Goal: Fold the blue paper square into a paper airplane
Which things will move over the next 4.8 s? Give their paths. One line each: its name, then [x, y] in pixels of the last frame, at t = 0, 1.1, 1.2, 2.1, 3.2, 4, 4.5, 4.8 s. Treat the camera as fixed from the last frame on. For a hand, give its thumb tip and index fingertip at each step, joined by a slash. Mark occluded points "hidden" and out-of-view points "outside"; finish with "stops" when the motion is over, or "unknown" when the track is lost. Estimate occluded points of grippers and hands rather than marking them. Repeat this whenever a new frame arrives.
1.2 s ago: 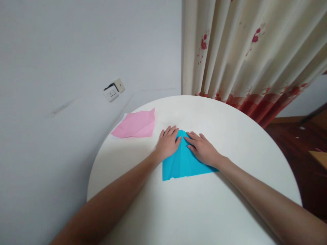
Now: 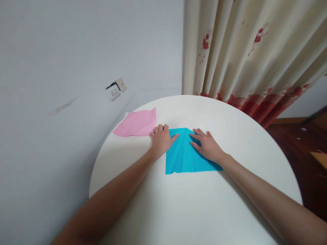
left hand: [177, 134]/[168, 129] [180, 136]/[188, 132] [182, 140]/[191, 137] [185, 143]/[191, 139] [182, 140]/[187, 133] stops
right hand: [191, 142]/[189, 135] [191, 143]/[189, 135] [191, 143]/[189, 135] [192, 143]/[189, 134] [183, 154]/[184, 137] stops

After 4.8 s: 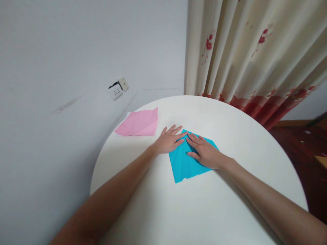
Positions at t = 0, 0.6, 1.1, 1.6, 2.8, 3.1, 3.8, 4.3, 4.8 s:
left hand: [184, 141]/[187, 133] [182, 148]/[184, 134] [185, 143]/[190, 139] [186, 145]/[190, 144] [182, 146]/[192, 148] [181, 142]/[191, 142] [184, 144]/[187, 133] [184, 141]/[186, 133] [181, 138]/[180, 128]
right hand: [186, 155]/[185, 139] [186, 155]/[185, 139] [186, 155]/[185, 139] [199, 145]/[187, 141] [201, 145]/[190, 146] [198, 147]/[187, 146] stops

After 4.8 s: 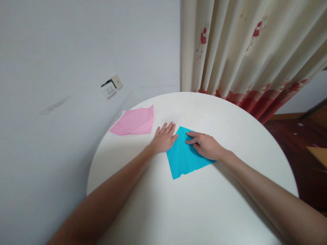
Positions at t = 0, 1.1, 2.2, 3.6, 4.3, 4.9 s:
left hand: [178, 135]/[177, 125] [182, 140]/[187, 135] [181, 140]/[187, 137] [180, 140]/[187, 139] [181, 142]/[188, 141] [179, 143]/[187, 142]
right hand: [195, 144]/[185, 143] [195, 144]/[184, 144] [193, 142]/[184, 140] [198, 125]/[195, 133] [198, 137]/[196, 132] [197, 137]/[196, 134]

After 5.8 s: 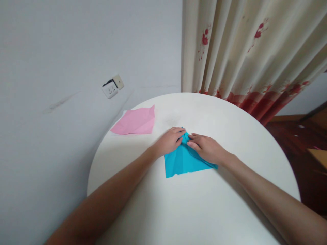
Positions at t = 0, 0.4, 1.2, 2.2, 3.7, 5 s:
left hand: [182, 138]/[188, 134] [182, 141]/[188, 133] [185, 144]/[190, 136] [185, 144]/[190, 135] [185, 142]/[188, 132] [185, 141]/[188, 132]
right hand: [187, 143]/[186, 142] [188, 147]/[186, 149] [189, 145]/[189, 130] [192, 156]/[190, 134] [189, 145]/[186, 134] [214, 175]/[197, 138]

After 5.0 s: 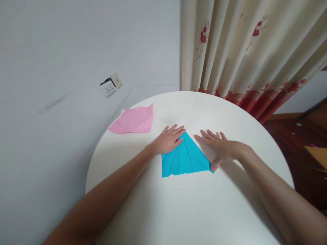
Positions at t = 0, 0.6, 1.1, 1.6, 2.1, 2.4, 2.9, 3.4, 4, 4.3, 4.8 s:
right hand: [212, 172]/[195, 136] [188, 141]/[187, 129] [186, 144]/[186, 131] unknown

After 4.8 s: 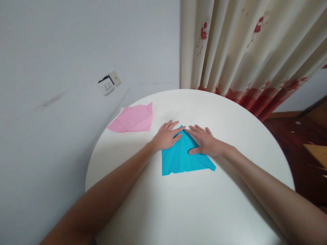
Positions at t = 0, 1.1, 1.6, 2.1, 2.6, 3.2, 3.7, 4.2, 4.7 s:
right hand: [187, 154]/[184, 129] [189, 160]/[185, 129] [189, 162]/[184, 131] [187, 144]/[182, 132] [186, 153]/[183, 133] [186, 158]/[183, 131] [187, 141]/[185, 127] [196, 160]/[189, 130] [209, 166]/[196, 132]

